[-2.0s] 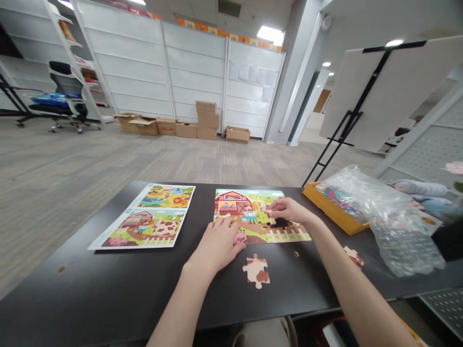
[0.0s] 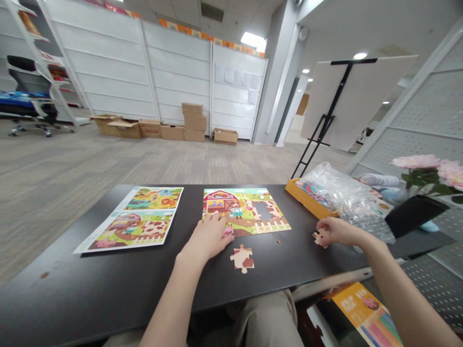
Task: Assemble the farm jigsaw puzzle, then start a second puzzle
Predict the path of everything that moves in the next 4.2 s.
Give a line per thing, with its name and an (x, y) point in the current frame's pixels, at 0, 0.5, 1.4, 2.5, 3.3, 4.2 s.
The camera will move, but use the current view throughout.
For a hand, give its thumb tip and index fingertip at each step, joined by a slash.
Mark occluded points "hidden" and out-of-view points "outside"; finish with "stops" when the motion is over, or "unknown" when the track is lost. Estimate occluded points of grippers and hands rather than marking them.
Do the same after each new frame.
cream and brown puzzle piece: (320, 238) (272, 204) (262, 205) stops
right hand: (321, 242)/(320, 234) (273, 204)/(267, 201) (263, 203)/(264, 201) (259, 205)/(257, 201) (263, 201)/(262, 198) (263, 206)/(268, 206)

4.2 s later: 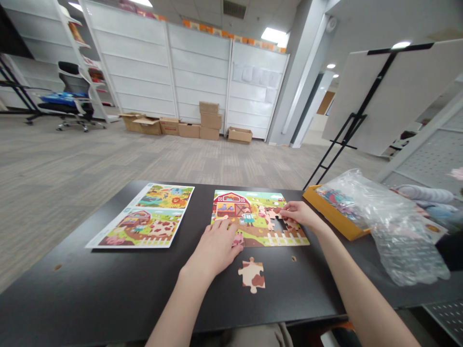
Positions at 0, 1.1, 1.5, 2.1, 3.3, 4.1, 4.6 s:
cream puzzle piece with brown spot: (252, 275) (252, 275) (252, 275) (252, 275) (257, 252) (281, 211) (280, 221)
left hand: (240, 244)/(239, 233) (240, 244)/(238, 234) (240, 244)/(238, 234) (240, 244)/(238, 235) (252, 259)/(256, 247) (249, 241)/(254, 231) (244, 243)/(244, 241)
right hand: (277, 214)/(283, 214) (276, 214)/(272, 211) (276, 213)/(271, 212) (281, 208)/(277, 209) (274, 216)/(271, 219) (283, 207)/(283, 208) (281, 218)/(282, 219)

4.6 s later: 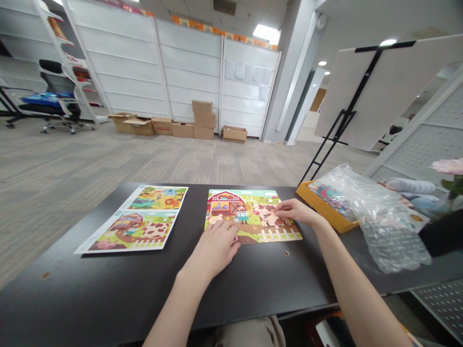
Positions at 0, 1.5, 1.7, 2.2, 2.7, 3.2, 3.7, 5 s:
left hand: (238, 240)/(238, 238) (239, 242)/(237, 241) (239, 242)/(237, 241) (239, 242)/(237, 241) (239, 242)/(237, 242) (239, 242)/(236, 242) (238, 242)/(237, 243) (220, 245)/(221, 236)
right hand: (274, 215)/(276, 215) (278, 218)/(276, 214) (278, 216)/(276, 211) (277, 208)/(276, 204) (276, 212)/(276, 208) (273, 215)/(279, 213) (273, 220)/(277, 218) (275, 225)/(279, 228)

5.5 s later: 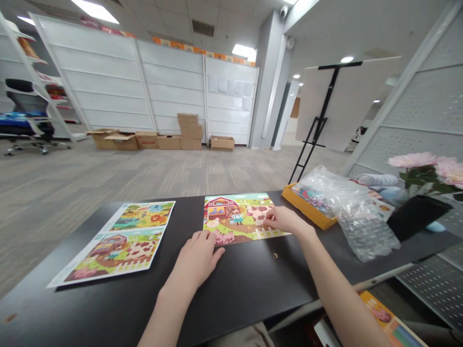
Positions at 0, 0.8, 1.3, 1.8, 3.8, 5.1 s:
empty clear plastic bag: (360, 222) (360, 222) (367, 222) (451, 179) (364, 257) (364, 257)
left hand: (220, 248)/(216, 240) (219, 248)/(216, 245) (218, 252)/(216, 244) (218, 254)/(216, 244) (216, 256)/(217, 241) (220, 263)/(211, 220)
right hand: (265, 222)/(269, 226) (405, 237)/(409, 238) (354, 221)/(351, 222) (407, 195)/(400, 200) (325, 184)/(328, 186) unknown

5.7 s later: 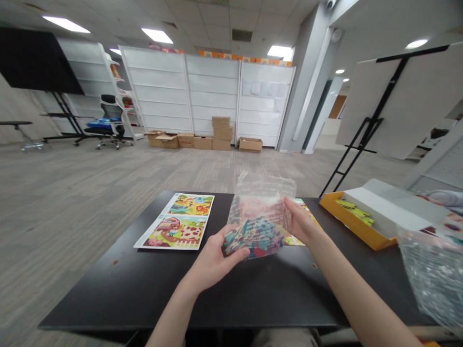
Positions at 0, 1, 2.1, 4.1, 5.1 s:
puzzle picture booklet: (181, 221) (181, 222) (188, 221) (192, 224) (187, 222)
clear bag of puzzle pieces: (258, 222) (296, 192) hidden hidden (228, 225)
left hand: (248, 248)/(244, 230) (214, 245)/(208, 236) (191, 248)/(184, 227) (213, 235)/(207, 216) (214, 221)/(209, 209)
right hand: (284, 200)/(278, 202) (307, 188)/(306, 189) unknown

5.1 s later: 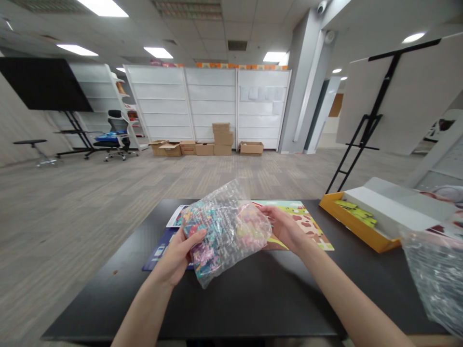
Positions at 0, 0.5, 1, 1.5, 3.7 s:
clear bag of puzzle pieces: (223, 231) (221, 226) (223, 262) (222, 265) (230, 275)
left hand: (207, 229)/(205, 217) (208, 244)/(202, 225) (199, 264)/(203, 258) (179, 264)/(198, 261) (202, 243)/(201, 249)
right hand: (273, 207)/(261, 209) (262, 221)/(261, 220) (255, 230)/(251, 236) (257, 244)/(266, 248) (295, 226)/(297, 226)

